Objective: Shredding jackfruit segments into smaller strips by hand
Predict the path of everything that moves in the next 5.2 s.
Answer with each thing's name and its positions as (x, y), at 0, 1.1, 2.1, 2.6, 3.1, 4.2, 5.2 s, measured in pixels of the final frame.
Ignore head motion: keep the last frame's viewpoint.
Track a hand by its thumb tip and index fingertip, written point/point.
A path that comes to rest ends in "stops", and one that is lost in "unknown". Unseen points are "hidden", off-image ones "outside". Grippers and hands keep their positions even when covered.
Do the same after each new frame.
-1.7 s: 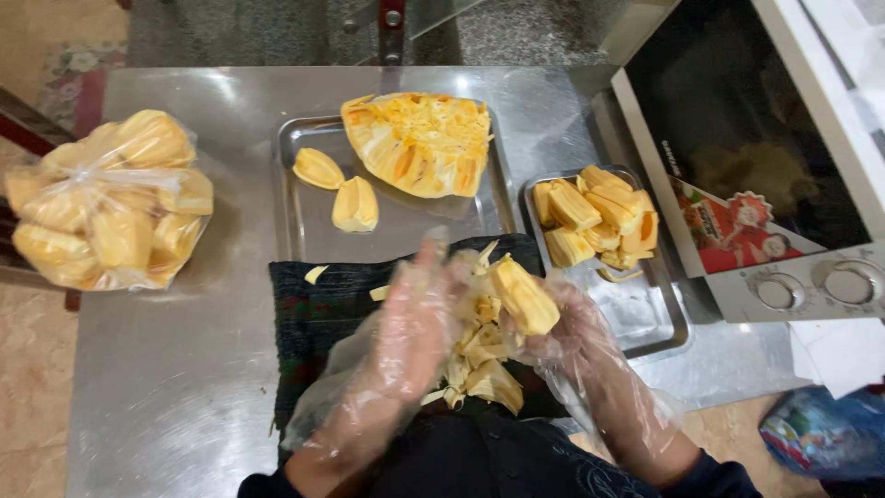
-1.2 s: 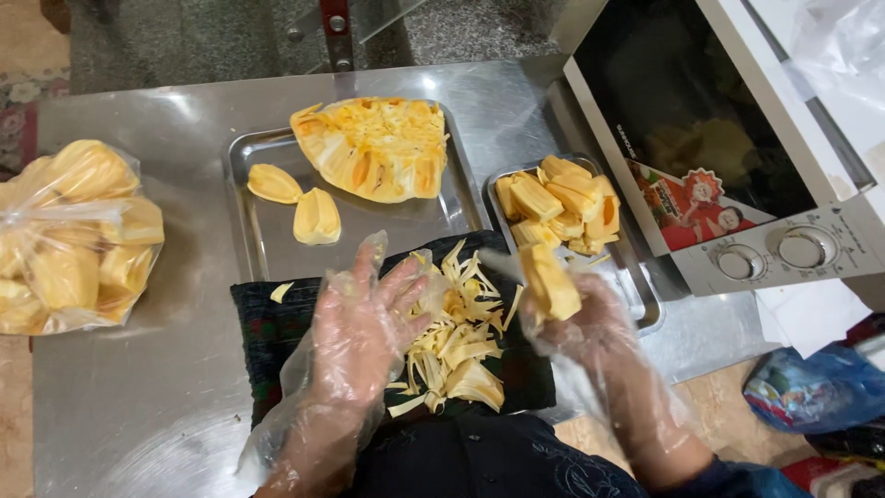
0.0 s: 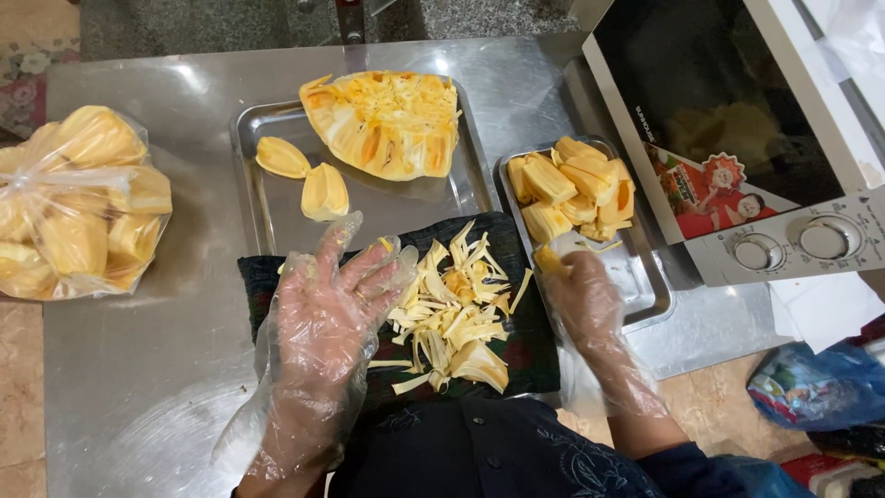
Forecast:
jackfruit segment with pale fibers: (478, 364) (473, 350) (438, 290) (411, 283) (415, 286) (427, 318) (432, 337)
left hand: (303, 267)/(348, 224) (291, 263)/(327, 230) (439, 324)/(423, 252) (409, 290)/(410, 264) (423, 298)/(412, 264) (427, 311)/(428, 293) (431, 336)/(457, 313)
right hand: (552, 274)/(562, 267) (474, 376)/(465, 338) (451, 301)/(443, 242) (468, 294)/(475, 211) (452, 325)/(430, 256) (451, 293)/(445, 284) (470, 298)/(476, 291)

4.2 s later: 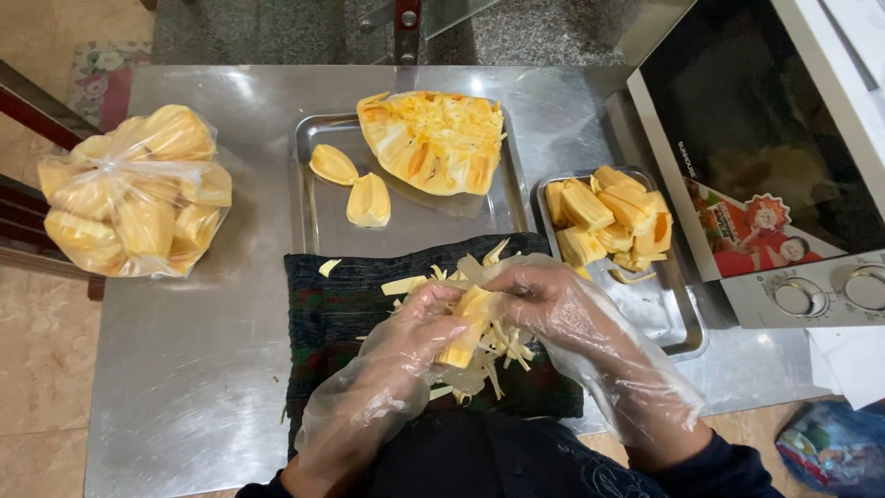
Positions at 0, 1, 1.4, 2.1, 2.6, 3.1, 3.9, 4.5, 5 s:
jackfruit segment with pale fibers: (467, 326) (470, 345) (476, 318) (460, 298) (469, 302) (463, 303) (455, 284) (464, 298) (477, 325)
left hand: (468, 320)/(469, 303) (469, 344)/(494, 325) (484, 340)/(487, 306) (480, 316)/(469, 266) (485, 324)/(473, 277) (458, 299)/(470, 273) (444, 292)/(444, 247) (449, 290)/(461, 262) (461, 291)/(511, 301)
right hand: (491, 305)/(485, 296) (509, 312)/(515, 305) (508, 307)/(513, 296) (497, 301)/(492, 284) (496, 302)/(503, 310) (511, 288)/(515, 287) (471, 305)/(477, 309) (514, 286)/(505, 300) (547, 264)/(543, 269)

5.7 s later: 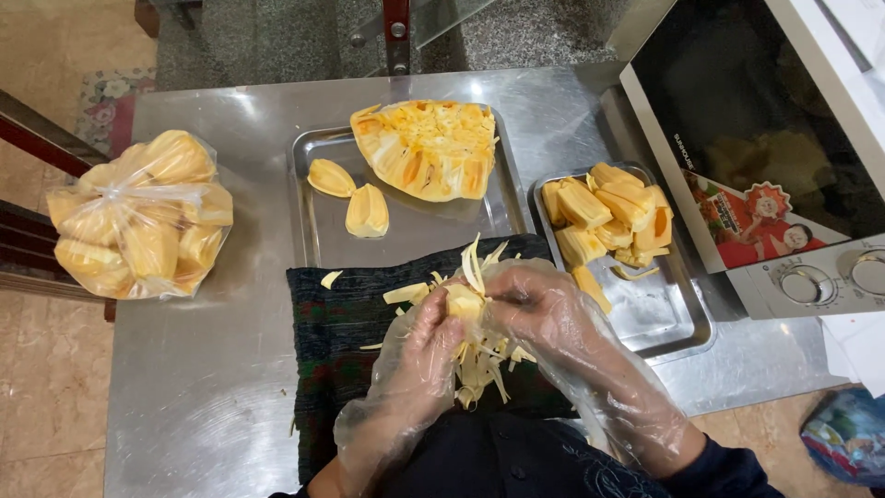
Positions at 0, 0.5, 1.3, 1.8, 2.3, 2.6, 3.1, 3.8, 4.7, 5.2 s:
jackfruit segment with pale fibers: (465, 304) (459, 312) (455, 309) (470, 313) (475, 317) (477, 319) (477, 317) (472, 338) (482, 328) (479, 337)
left hand: (458, 319)/(465, 283) (434, 299)/(464, 279) (435, 293)/(466, 290) (451, 294)/(461, 277) (456, 296)/(468, 283) (457, 297)/(471, 286) (460, 298)/(469, 287) (457, 299)/(488, 314) (462, 323)/(475, 303) (466, 318)/(482, 314)
right hand: (484, 315)/(480, 305) (505, 299)/(504, 295) (520, 286)/(523, 228) (494, 315)/(499, 253) (497, 317)/(489, 265) (498, 317)/(488, 267) (498, 321)/(482, 278) (518, 309)/(507, 301) (499, 329)/(496, 322) (495, 334)/(500, 327)

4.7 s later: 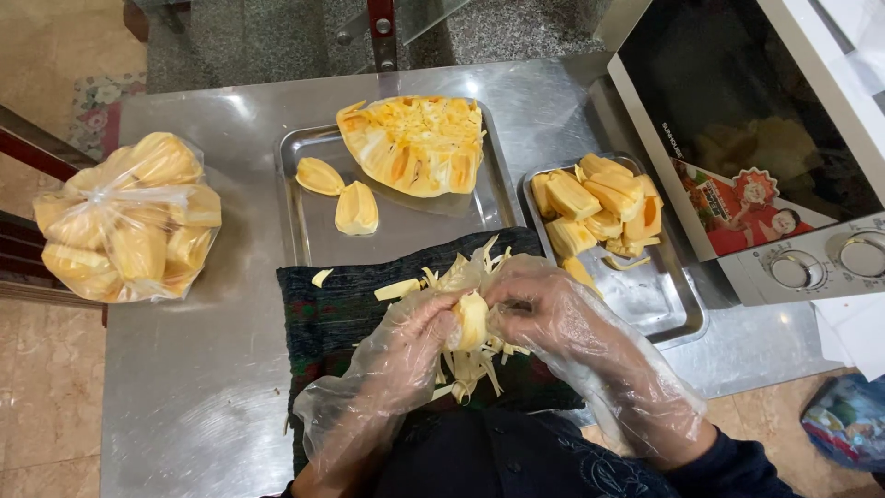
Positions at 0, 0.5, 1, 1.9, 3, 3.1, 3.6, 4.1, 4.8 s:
jackfruit segment with pale fibers: (470, 321) (468, 331) (460, 331) (470, 313) (468, 309) (460, 301) (447, 300) (449, 299) (450, 307)
left hand: (450, 316)/(464, 296) (455, 312)/(472, 308) (450, 301)/(469, 297) (500, 338)/(484, 291) (497, 344)/(475, 283) (466, 316)/(481, 284) (445, 277)/(462, 266) (446, 285)/(451, 267) (444, 282)/(454, 272)
right hand: (485, 321)/(483, 314) (481, 327)/(487, 319) (496, 311)/(486, 314) (485, 298)/(504, 313) (503, 308)/(498, 310) (509, 302)/(511, 307) (494, 323)/(483, 320) (488, 313)/(485, 320) (477, 337)/(480, 333)

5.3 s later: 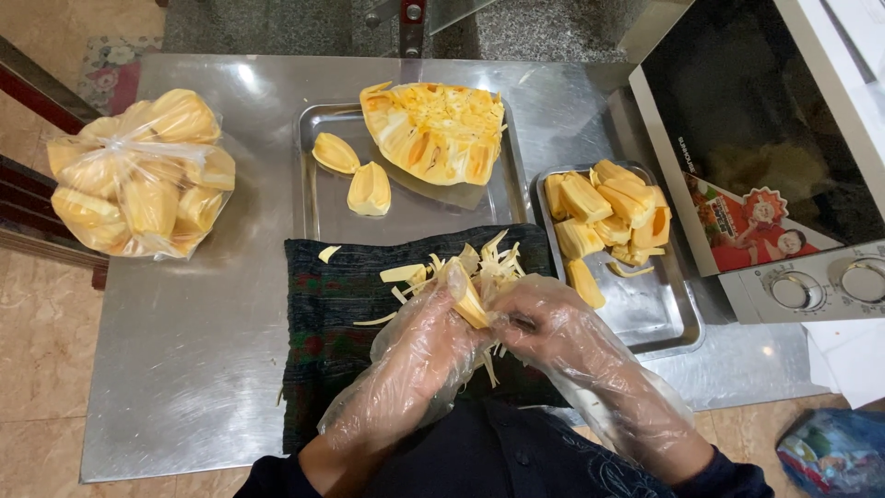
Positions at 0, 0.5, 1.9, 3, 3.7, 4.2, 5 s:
jackfruit segment with pale fibers: (466, 296) (468, 335) (411, 306) (391, 297) (630, 272) (605, 272) (602, 284)
left hand: (464, 273)/(471, 267) (469, 323)/(488, 304) (387, 287)/(431, 264) (359, 282)/(405, 254) (417, 283)/(457, 246) (353, 275)/(401, 239) (286, 280)/(253, 233)
right hand: (490, 326)/(495, 325) (545, 272)/(540, 261) (495, 264)/(493, 266) (501, 275)/(495, 247) (612, 300)/(636, 257) (605, 288)/(611, 276) (486, 334)/(488, 341)

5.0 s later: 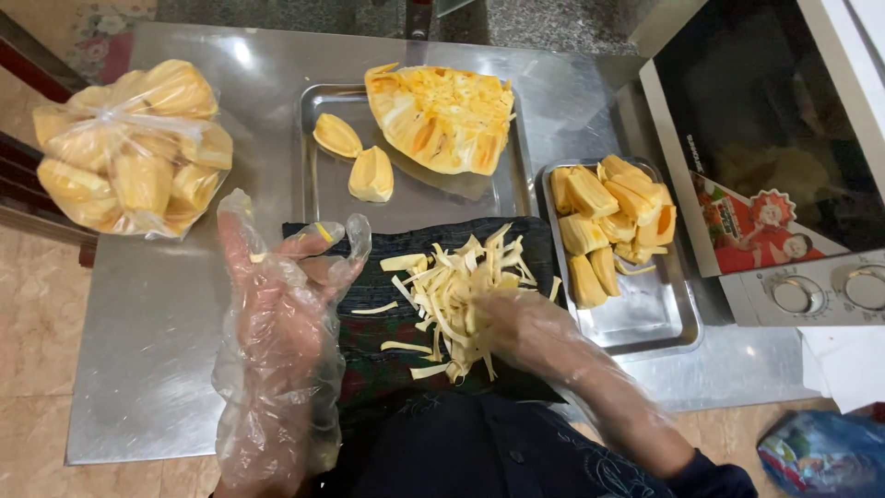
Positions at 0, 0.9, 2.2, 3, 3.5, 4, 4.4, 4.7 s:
grooved yellow jackfruit segment: (371, 176) (371, 176) (371, 176) (371, 176) (371, 176) (369, 175) (396, 180) (397, 211)
left hand: (281, 254)/(247, 205) (225, 301)/(180, 260) (259, 282)/(254, 236) (317, 236)/(320, 212) (247, 229)/(262, 220) (270, 262)/(270, 245) (295, 252)/(294, 233) (329, 250)/(325, 219)
right hand: (483, 320)/(484, 326) (405, 270)/(411, 262) (470, 283)/(429, 258) (450, 348)/(451, 214) (426, 230)/(432, 190) (355, 172)/(363, 178) (397, 180)/(394, 170) (397, 212)/(390, 204)

